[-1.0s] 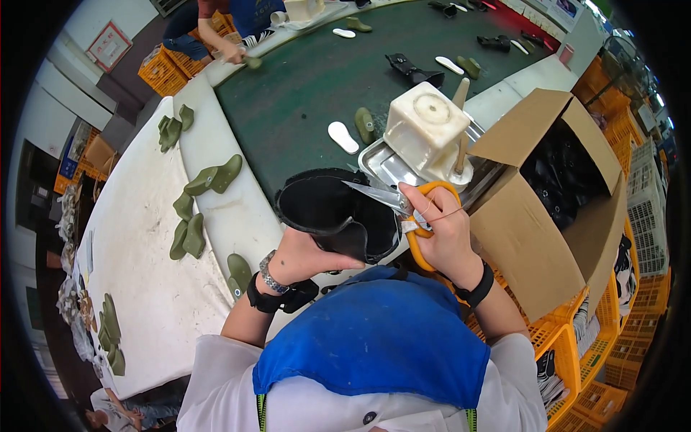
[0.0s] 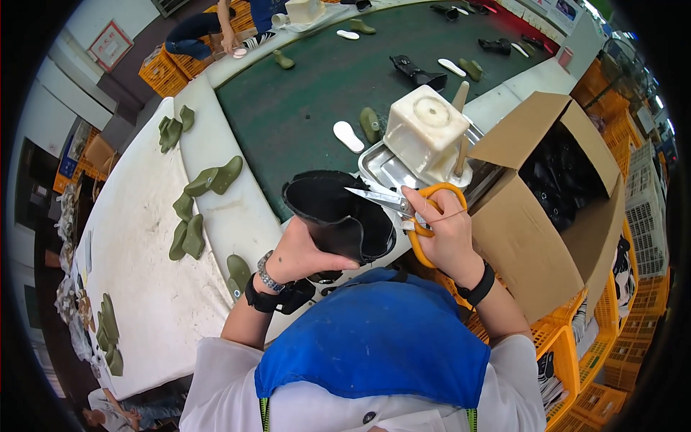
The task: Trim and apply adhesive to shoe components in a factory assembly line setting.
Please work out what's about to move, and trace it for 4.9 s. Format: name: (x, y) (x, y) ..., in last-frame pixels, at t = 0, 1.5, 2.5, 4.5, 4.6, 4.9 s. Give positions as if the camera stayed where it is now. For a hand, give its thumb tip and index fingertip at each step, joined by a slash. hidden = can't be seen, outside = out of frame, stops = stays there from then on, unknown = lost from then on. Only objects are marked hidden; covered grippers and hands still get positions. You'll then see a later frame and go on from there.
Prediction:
black quilted boot: (339, 221) (319, 230) (325, 236) (333, 227) (335, 227) (343, 227)
orange-handled scissors: (415, 213) (385, 228) (393, 223) (387, 244) stops
left hand: (356, 269)/(344, 199) (314, 255)/(323, 216) (323, 274)/(329, 224) (301, 210)/(332, 194) (304, 207)/(332, 193) (317, 215)/(345, 198)
right hand: (413, 221)/(405, 191) (382, 239)/(379, 212) (398, 232)/(385, 205) (472, 168)/(474, 169) (478, 166)/(480, 167) (458, 167)/(465, 166)

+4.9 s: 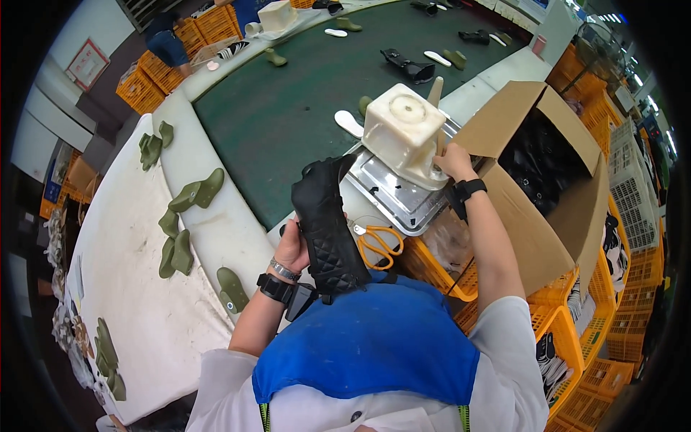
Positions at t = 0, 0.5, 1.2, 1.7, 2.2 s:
black quilted boot: (327, 229) (313, 214) (279, 208) (348, 212) (386, 214)
wooden-handled glue brush: (441, 146) (435, 152) (440, 161) (476, 144) (478, 151)
left hand: (301, 219)/(326, 200) (308, 219)/(309, 206) (281, 238)/(254, 180) (328, 229)/(340, 197) (371, 230)/(387, 191)
right hand: (437, 160)/(444, 158) (432, 157)/(436, 148) (440, 160)/(446, 161) (482, 133)/(471, 138) (443, 159)/(441, 153)

